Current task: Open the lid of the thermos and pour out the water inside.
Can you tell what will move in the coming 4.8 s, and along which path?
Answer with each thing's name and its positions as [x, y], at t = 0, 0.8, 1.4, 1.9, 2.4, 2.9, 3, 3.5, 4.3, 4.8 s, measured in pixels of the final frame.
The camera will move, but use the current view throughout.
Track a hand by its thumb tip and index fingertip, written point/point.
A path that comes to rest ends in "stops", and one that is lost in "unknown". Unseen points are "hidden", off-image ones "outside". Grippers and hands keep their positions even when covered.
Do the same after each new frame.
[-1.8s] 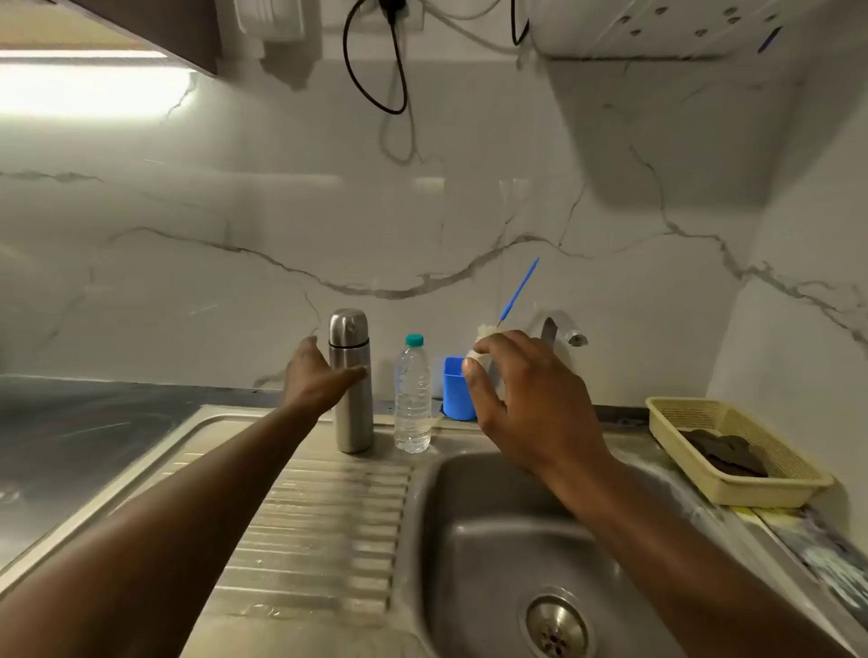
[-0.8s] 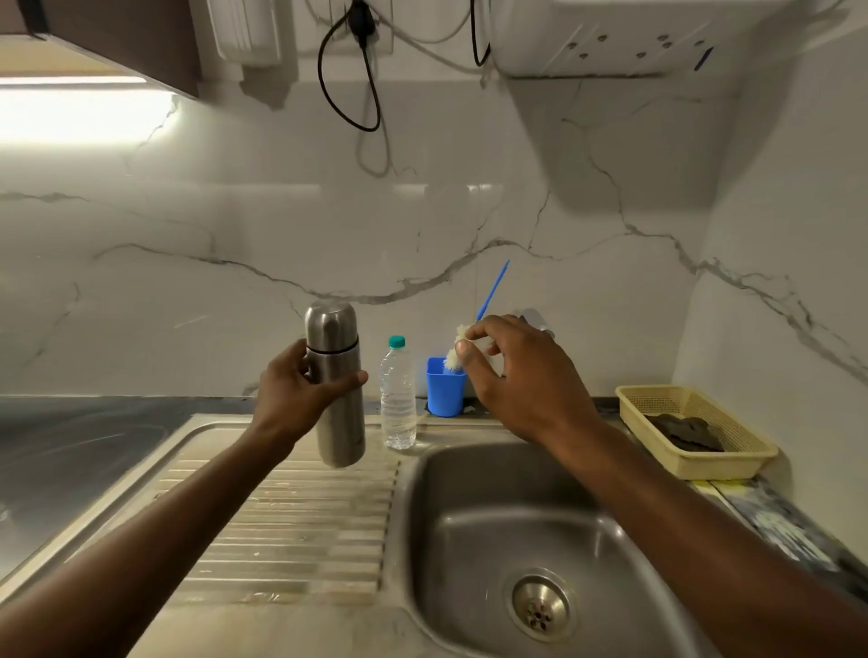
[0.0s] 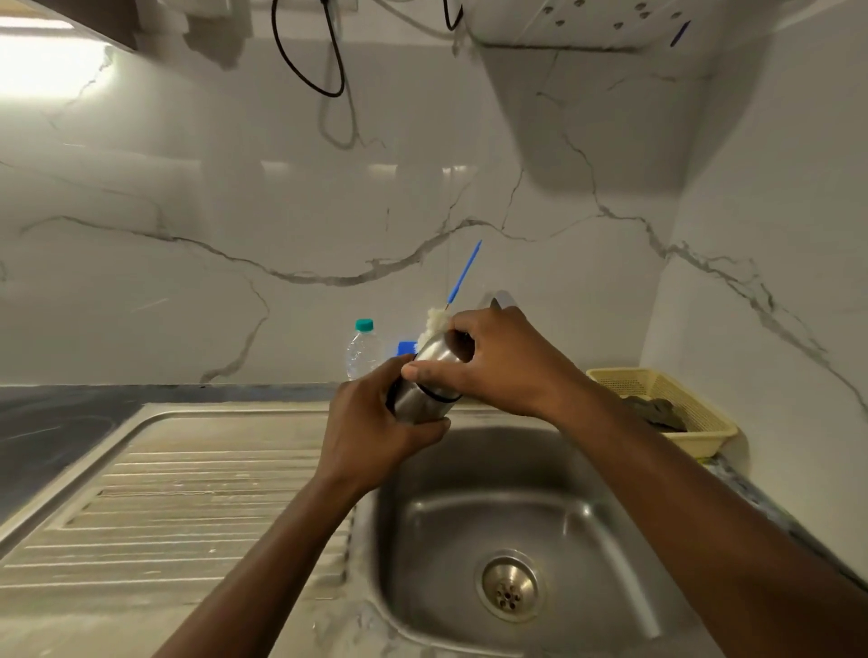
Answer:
stainless steel thermos body: [404, 411] [379, 448] [376, 458] [354, 458] [246, 464] [211, 469] [214, 468] [252, 464] [312, 471] [329, 469]
steel thermos cup lid: [442, 364] [443, 376] [443, 376] [433, 366] [357, 398] [325, 450] [326, 452] [296, 462] stops
black thermos stopper: hidden hidden hidden hidden [290, 366] [246, 369] [249, 369] [289, 368] [338, 372] [336, 351]
left hand: [450, 418]/[427, 361] [433, 439]/[421, 378] [435, 446]/[425, 382] [411, 445]/[401, 382] [306, 450]/[290, 395] [272, 456]/[259, 391] [273, 457]/[261, 393] [313, 450]/[296, 397] [368, 455]/[353, 403] [378, 443]/[361, 384]
right hand: [408, 366]/[453, 359] [412, 367]/[424, 332] [413, 381]/[431, 353] [457, 396]/[408, 362] [364, 425]/[360, 367] [320, 468]/[326, 419] [322, 470]/[326, 424] [349, 351]/[343, 348] [359, 399]/[331, 359] [322, 373]/[343, 358]

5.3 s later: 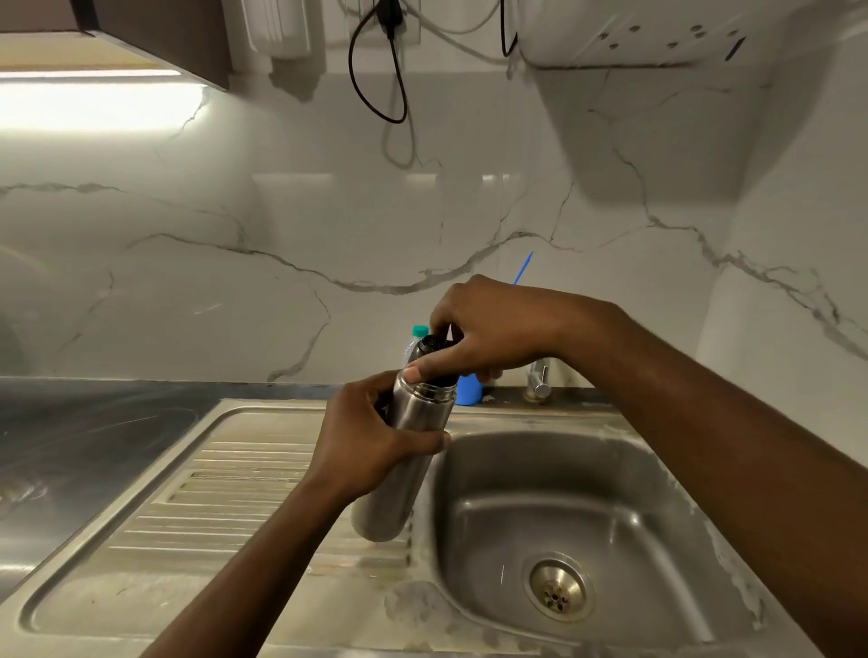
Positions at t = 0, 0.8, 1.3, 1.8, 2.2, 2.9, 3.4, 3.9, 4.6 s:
stainless steel thermos body: [404, 459] [409, 468] [383, 464] [325, 467] [317, 468] [391, 439] [401, 461] [402, 448] [399, 427]
black thermos stopper: [434, 357] [434, 359] [428, 331] [409, 430] [389, 479] stops
left hand: [449, 437]/[430, 386] [449, 447]/[432, 401] [424, 451]/[407, 407] [361, 453]/[346, 408] [357, 456]/[340, 411] [415, 468]/[408, 419] [445, 469]/[456, 417] [448, 458]/[468, 408] [432, 454]/[461, 406]
right hand: [408, 368]/[439, 357] [421, 383]/[418, 358] [452, 359]/[407, 319] [412, 455]/[393, 417] [385, 496]/[374, 460] [485, 454]/[478, 439] [550, 471]/[543, 458] [547, 468]/[539, 459] [547, 464]/[540, 454]

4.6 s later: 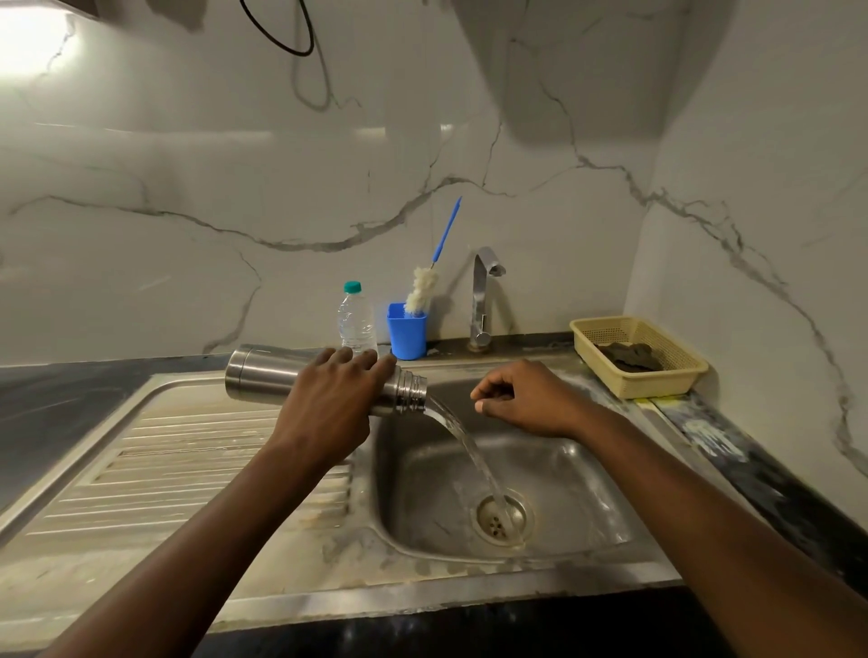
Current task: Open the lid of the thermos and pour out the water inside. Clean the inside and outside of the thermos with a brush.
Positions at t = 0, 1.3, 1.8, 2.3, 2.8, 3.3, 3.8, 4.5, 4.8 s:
stainless steel thermos body: [325, 383] [380, 365] [416, 369] [412, 401] [413, 402] [418, 414] [433, 440] stops
blue and white bottle brush: [427, 271] [427, 271] [427, 271] [427, 266] [420, 254] [440, 197] [519, 233] [491, 288] [463, 321]
left hand: [362, 406]/[389, 357] [418, 397]/[436, 342] [448, 389]/[426, 327] [436, 398]/[409, 359] [437, 403]/[413, 365] [445, 409]/[421, 370] [461, 439]/[440, 396] [460, 444]/[442, 386] [463, 439]/[439, 383]
right hand: [476, 405]/[470, 397] [483, 360]/[477, 355] [458, 307]/[456, 306] [418, 257]/[429, 265] [417, 235]/[422, 242] [444, 164]/[448, 192] [535, 192]/[522, 223] [492, 246]/[490, 275] [460, 285]/[464, 312]

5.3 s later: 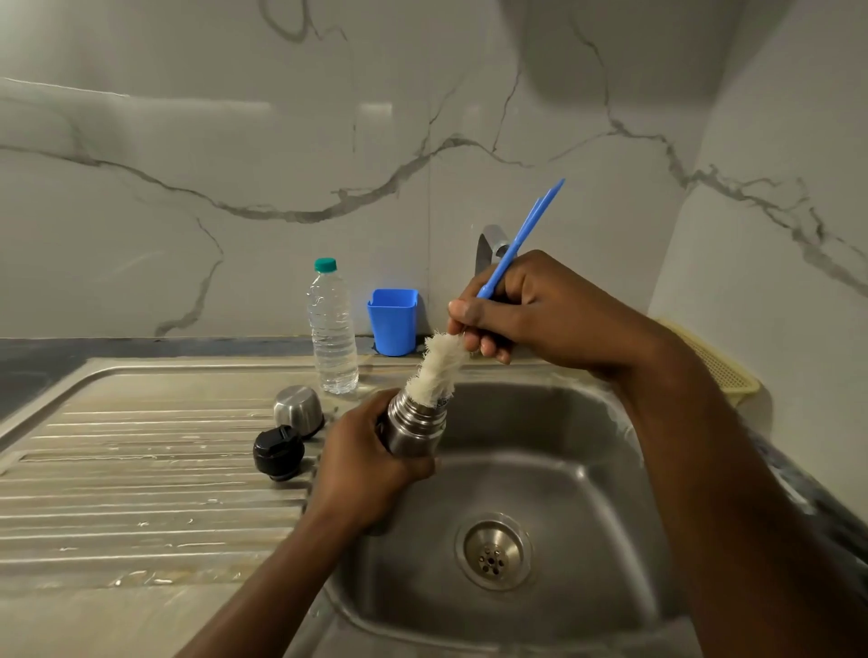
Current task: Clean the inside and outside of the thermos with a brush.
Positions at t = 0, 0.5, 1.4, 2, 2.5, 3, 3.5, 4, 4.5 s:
stainless steel thermos body: [400, 459] [423, 471] [427, 449] stops
blue and white bottle brush: [453, 338] [456, 355] [443, 374] [448, 368] [446, 387] [443, 385] [442, 384] [444, 377] [451, 372]
left hand: [437, 466]/[419, 397] [457, 478]/[439, 404] [460, 453]/[437, 385] [469, 456]/[443, 387] [463, 460]/[442, 386] [457, 459]/[438, 385] [458, 464]/[442, 392] stops
right hand: [459, 304]/[460, 333] [458, 316]/[462, 345] [431, 328]/[455, 343] [430, 312]/[479, 338] [440, 339]/[454, 358] [447, 340]/[451, 355] [443, 336]/[452, 355] [434, 330]/[471, 352] [442, 319]/[480, 344]

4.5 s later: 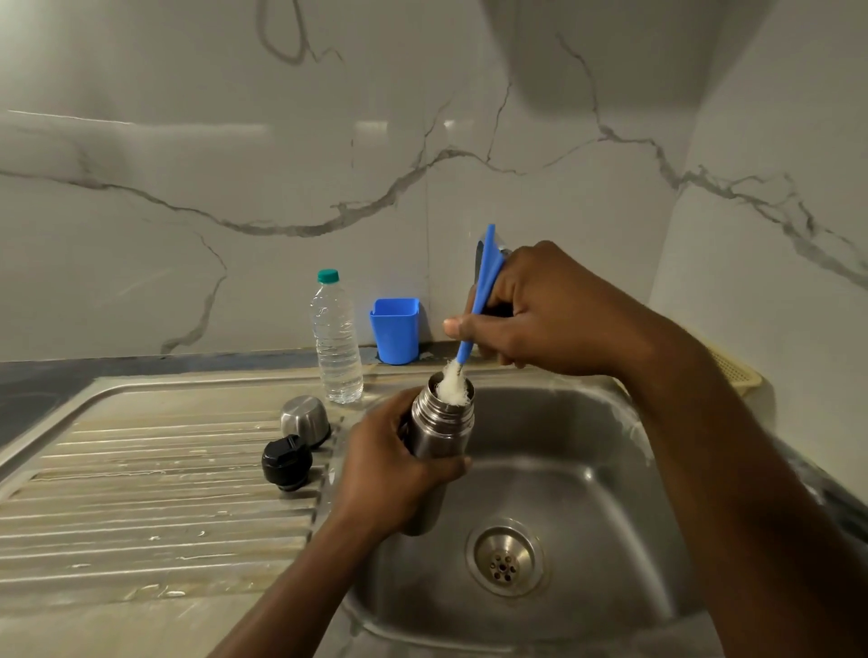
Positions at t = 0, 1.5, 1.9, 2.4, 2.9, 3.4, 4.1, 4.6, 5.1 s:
blue and white bottle brush: [456, 372] [450, 373] [450, 376] [452, 378] [455, 383] [458, 365] [451, 381] [448, 374] [459, 337]
left hand: [470, 465]/[445, 392] [465, 462]/[442, 392] [469, 468]/[446, 397] [465, 468]/[444, 395] [462, 468]/[441, 393] [465, 465]/[440, 391] [464, 465]/[437, 391] [465, 462]/[442, 389] [470, 467]/[450, 411]
right hand: [445, 321]/[483, 345] [441, 310]/[484, 339] [442, 330]/[459, 351] [453, 333]/[458, 351] [466, 338]/[460, 353] [458, 314]/[472, 338] [442, 327]/[485, 354] [430, 369]/[470, 377] [445, 294]/[462, 323]

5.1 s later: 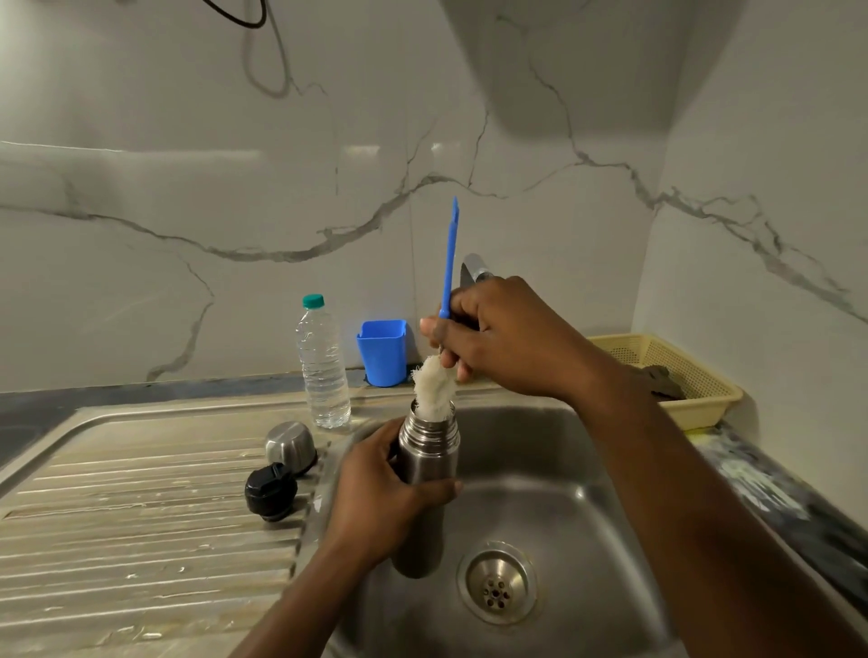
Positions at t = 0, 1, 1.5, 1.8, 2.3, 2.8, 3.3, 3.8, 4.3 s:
stainless steel thermos body: [425, 491] [425, 502] [423, 499] [412, 468] [416, 471] [429, 480] [420, 462] [428, 472] [399, 433]
blue and white bottle brush: [438, 361] [473, 289] [523, 248] [516, 243] [509, 379] [496, 395] [528, 382] [513, 397] [518, 396]
left hand: [455, 491]/[433, 435] [458, 507]/[440, 439] [453, 500]/[432, 441] [419, 453]/[394, 415] [389, 422]/[375, 398] [400, 427]/[391, 408] [395, 419]/[389, 404] [392, 419]/[387, 403] [367, 403]/[364, 386]
right hand: [423, 319]/[442, 348] [469, 222]/[475, 255] [542, 171]/[525, 211] [558, 191]/[533, 215] [543, 380]/[536, 376] [526, 391]/[521, 392] [558, 380]/[552, 387] [546, 398]/[531, 397] [548, 397]/[532, 399]

